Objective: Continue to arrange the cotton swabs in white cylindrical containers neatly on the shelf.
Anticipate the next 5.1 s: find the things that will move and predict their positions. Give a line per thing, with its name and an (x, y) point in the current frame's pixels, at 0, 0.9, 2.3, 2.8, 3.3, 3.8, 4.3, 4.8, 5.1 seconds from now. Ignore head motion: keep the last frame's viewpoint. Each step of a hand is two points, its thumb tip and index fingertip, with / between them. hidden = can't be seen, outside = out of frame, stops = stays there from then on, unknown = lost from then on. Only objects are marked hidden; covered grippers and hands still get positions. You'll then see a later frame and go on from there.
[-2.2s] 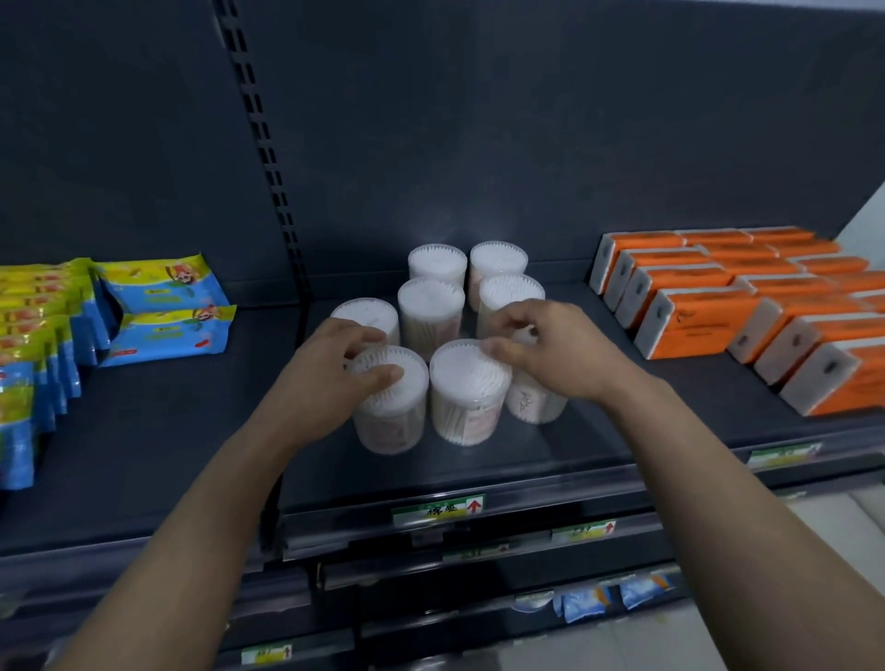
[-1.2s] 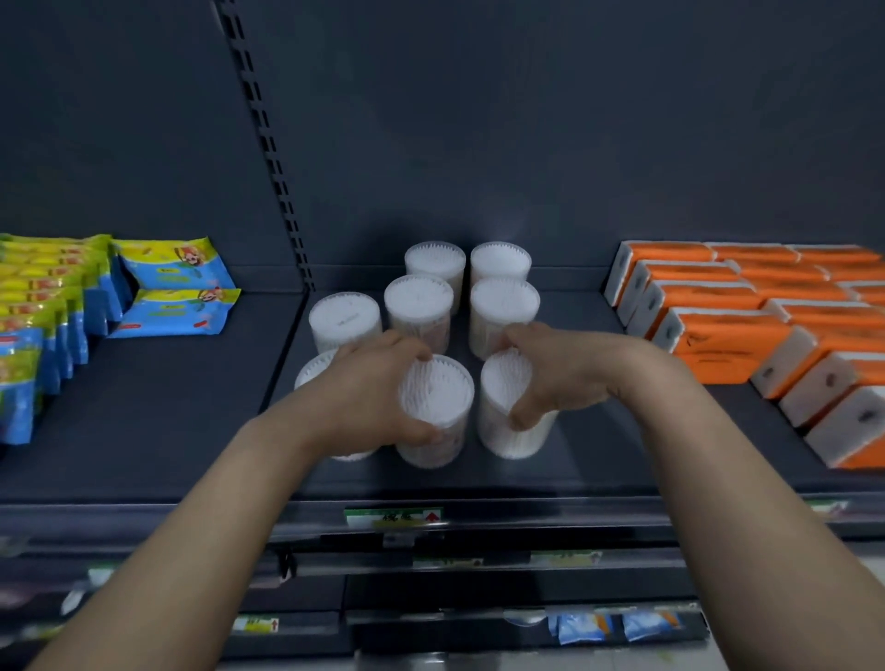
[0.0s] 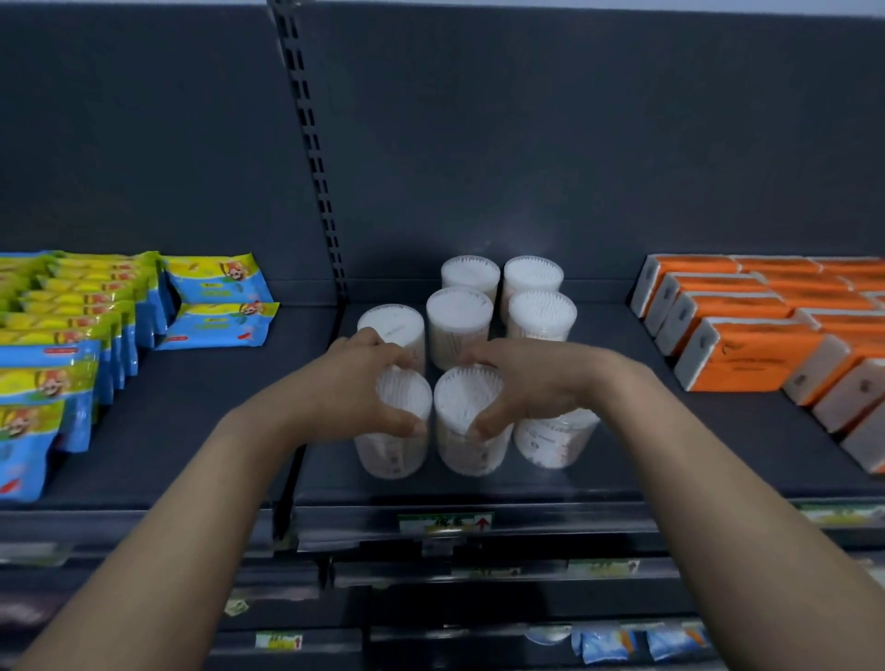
white cotton swab container: (393, 335) (393, 335) (391, 347) (392, 354) stops
white cotton swab container: (458, 325) (465, 328) (455, 347) (462, 347) stops
white cotton swab container: (541, 318) (530, 333) (539, 353) stops
white cotton swab container: (470, 277) (470, 277) (470, 277) (466, 287) (455, 305) stops
white cotton swab container: (531, 278) (531, 278) (531, 278) (526, 290) (515, 294) (513, 297) (518, 300) stops
left hand: (428, 423)/(424, 357) (484, 330)/(462, 284) (404, 343)/(412, 307) (462, 281)/(453, 247) (487, 283)/(446, 271) (471, 303)/(462, 263) (477, 298)/(452, 256) (410, 259)/(408, 240) (295, 274)/(298, 250)
right hand: (461, 435)/(453, 356) (512, 332)/(538, 292) (437, 358)/(449, 308) (527, 283)/(549, 247) (502, 290)/(515, 257) (503, 299)/(511, 254) (502, 304)/(509, 263) (488, 246)/(487, 220) (390, 255)/(393, 221)

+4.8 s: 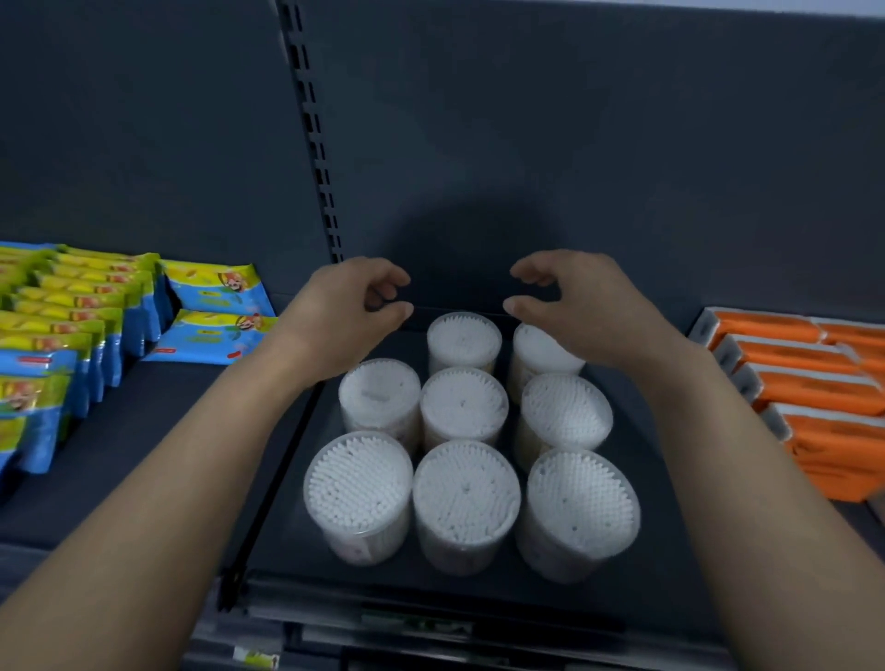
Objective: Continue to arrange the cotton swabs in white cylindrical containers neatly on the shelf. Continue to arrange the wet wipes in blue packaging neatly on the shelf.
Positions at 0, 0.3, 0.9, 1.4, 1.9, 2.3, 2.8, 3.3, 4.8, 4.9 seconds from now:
blue and yellow wet wipes pack: (217, 288) (217, 288) (217, 288) (217, 288) (217, 288) (217, 288) (217, 288) (217, 288) (108, 248) (33, 267)
blue and yellow wet wipes pack: (205, 338) (205, 338) (205, 338) (205, 338) (205, 338) (205, 338) (205, 338) (205, 338) (97, 295) (13, 322)
bunch of blue and yellow wet wipes packs: hidden outside outside outside outside outside (11, 416) (18, 461) stops
left hand: (408, 300)/(410, 276) (268, 313)/(275, 284) outside outside outside outside outside outside (67, 241)/(61, 227) outside
right hand: (504, 295)/(507, 259) (379, 302)/(390, 257) (115, 352)/(137, 299) outside outside outside outside (49, 359)/(83, 322) (134, 309)/(117, 281) (60, 333)/(24, 305)

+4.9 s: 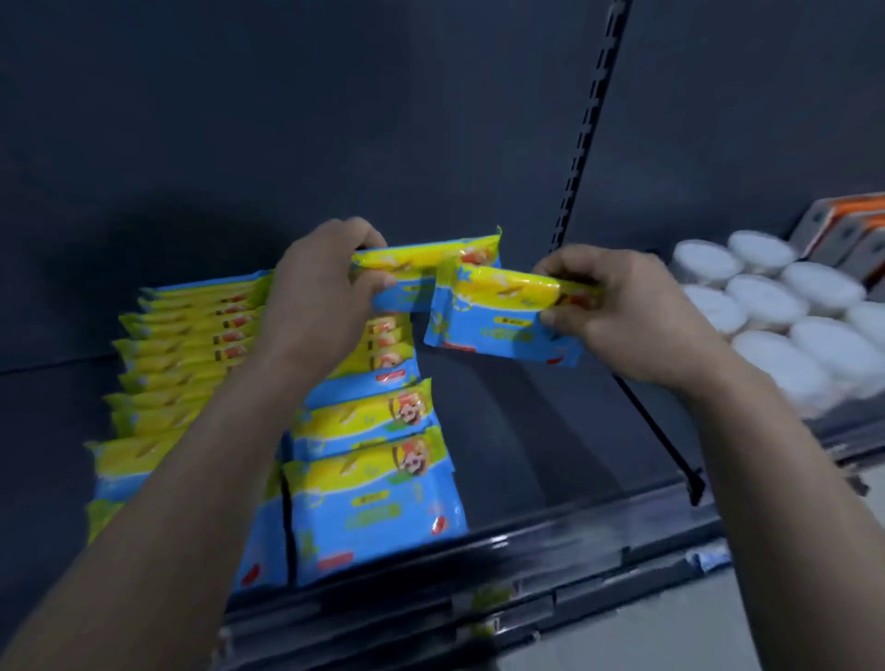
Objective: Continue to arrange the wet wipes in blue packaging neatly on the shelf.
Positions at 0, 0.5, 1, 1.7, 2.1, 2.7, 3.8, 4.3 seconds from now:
blue and yellow wet wipes pack: (423, 271) (199, 511) (195, 562) (210, 512) (211, 523) (205, 505) (189, 512) (217, 500)
blue and yellow wet wipes pack: (506, 314) (380, 494) (364, 510) (362, 458) (368, 475) (359, 509) (368, 505) (368, 505)
bunch of blue and yellow wet wipes packs: (180, 512) (180, 512) (180, 512) (209, 435) (207, 442) (207, 429) (187, 446) (222, 433)
bunch of blue and yellow wet wipes packs: (373, 484) (373, 484) (373, 484) (353, 383) (358, 390) (345, 406) hidden hidden
left hand: (389, 274)/(384, 257) (140, 515)/(131, 505) (137, 593)/(129, 522) (174, 505)/(176, 436) (185, 532)/(174, 444) (179, 517)/(175, 402) (162, 523)/(109, 407) (191, 513)/(184, 385)
right hand: (544, 314)/(529, 291) (427, 482)/(402, 483) (390, 522)/(371, 451) (382, 473)/(365, 392) (388, 495)/(360, 397) (301, 491)/(302, 406) (222, 436)/(226, 381) (243, 408)/(252, 356)

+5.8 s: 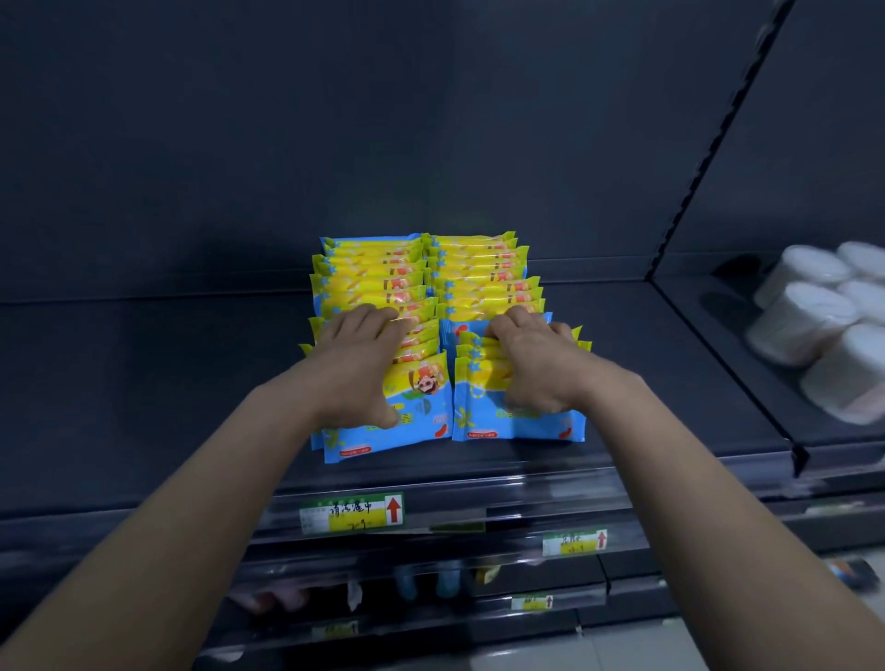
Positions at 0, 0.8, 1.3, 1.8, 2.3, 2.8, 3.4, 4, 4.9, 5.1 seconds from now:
bunch of blue and yellow wet wipes packs: (384, 380) (381, 343) (353, 349) (320, 391) (338, 378) (340, 376) (351, 397) (343, 393) (366, 383) (372, 391)
bunch of blue and yellow wet wipes packs: (514, 362) (515, 340) (532, 325) (494, 382) (497, 369) (500, 366) (504, 387) (488, 379) (501, 370) (508, 375)
left hand: (401, 415)/(417, 311) (396, 359)/(352, 271) (363, 357)/(331, 310) (329, 412)/(299, 353) (335, 405)/(284, 347) (340, 382)/(304, 352) (321, 411)/(350, 331) (339, 428)/(316, 299) (364, 407)/(352, 319) (374, 424)/(367, 323)
right hand: (510, 394)/(483, 330) (485, 348)/(503, 280) (504, 306)/(544, 277) (483, 364)/(515, 335) (507, 367)/(537, 344) (514, 353)/(541, 334) (543, 426)/(511, 337) (479, 437)/(487, 298) (489, 390)/(481, 319) (490, 391)/(480, 314)

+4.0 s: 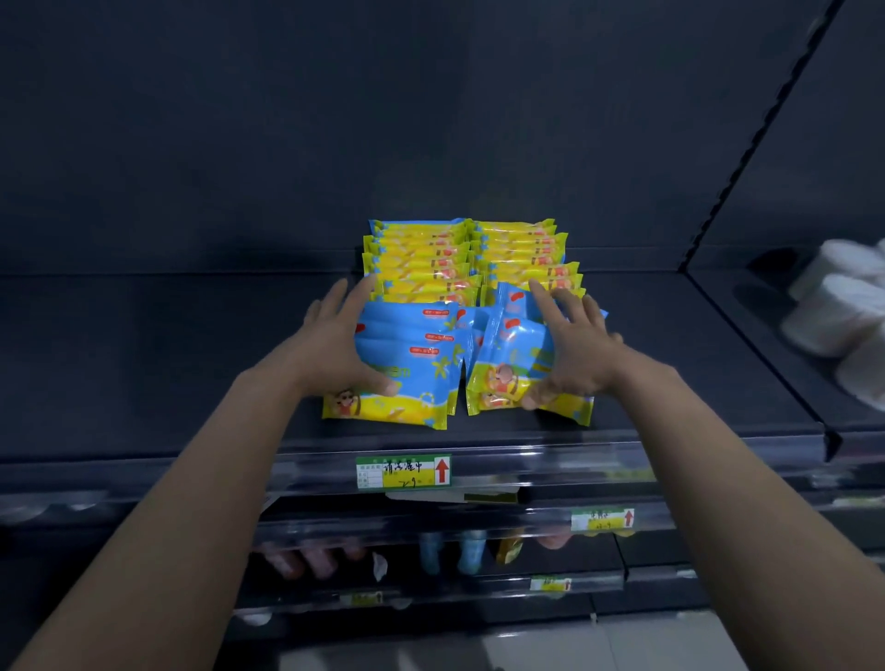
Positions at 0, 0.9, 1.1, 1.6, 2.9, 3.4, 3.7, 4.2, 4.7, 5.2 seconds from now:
bunch of blue and yellow wet wipes packs: (396, 362) (422, 351) (427, 359) (452, 368) (726, 293) (667, 272) (672, 275) (663, 274) (663, 280) (662, 283)
bunch of blue and yellow wet wipes packs: (531, 354) (542, 348) (550, 352) (572, 371) (678, 262) (628, 246) (626, 245) (616, 239) (620, 239) (625, 240)
left hand: (393, 394)/(372, 274) (417, 375)/(406, 294) (426, 390)/(419, 298) (447, 395)/(449, 316) (698, 323)/(679, 252) (631, 298)/(623, 233) (640, 303)/(621, 222) (649, 291)/(595, 223) (631, 275)/(592, 233) (598, 278)/(591, 252)
right hand: (522, 408)/(532, 278) (532, 364)/(525, 298) (534, 365)/(525, 294) (559, 395)/(551, 315) (729, 258)/(689, 227) (676, 222)/(653, 208) (673, 226)/(663, 244) (681, 211)/(660, 239) (664, 274)/(671, 244) (663, 265)/(680, 215)

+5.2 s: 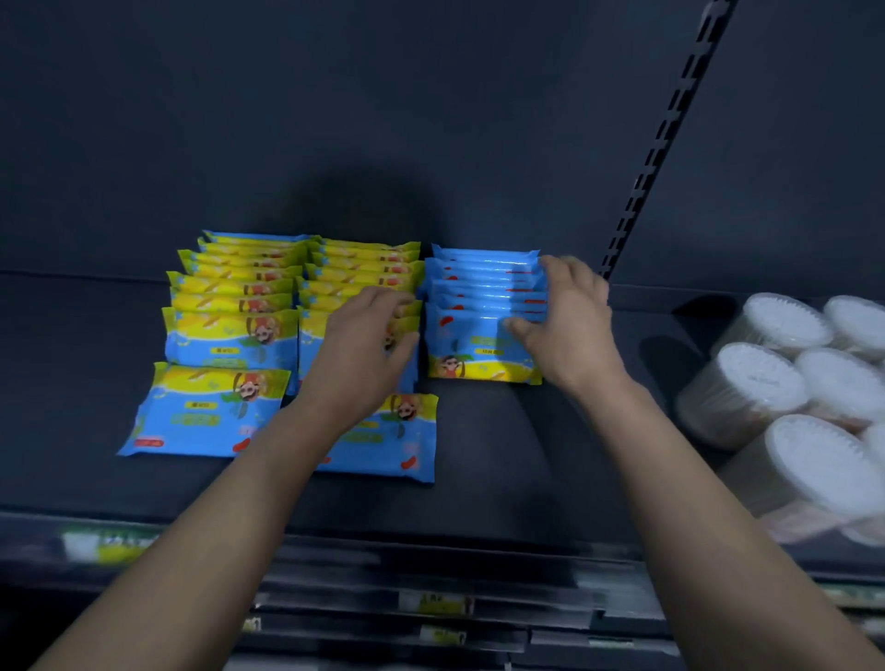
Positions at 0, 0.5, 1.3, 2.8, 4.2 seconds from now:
bunch of blue and yellow wet wipes packs: (484, 342) (472, 319) stops
blue and yellow wet wipes pack: (207, 411) (218, 414) (247, 403) (422, 356) (494, 393)
blue and yellow wet wipes pack: (373, 436) (348, 436) (383, 420) (515, 344) (493, 348)
left hand: (414, 326)/(413, 293) (217, 410)/(236, 354) (266, 390)/(268, 355) (425, 339)/(423, 306) (474, 413)/(438, 368)
right hand: (508, 314)/(540, 253) (350, 443)/(351, 371) (410, 390)/(399, 351) (546, 337)/(544, 306) (516, 393)/(539, 321)

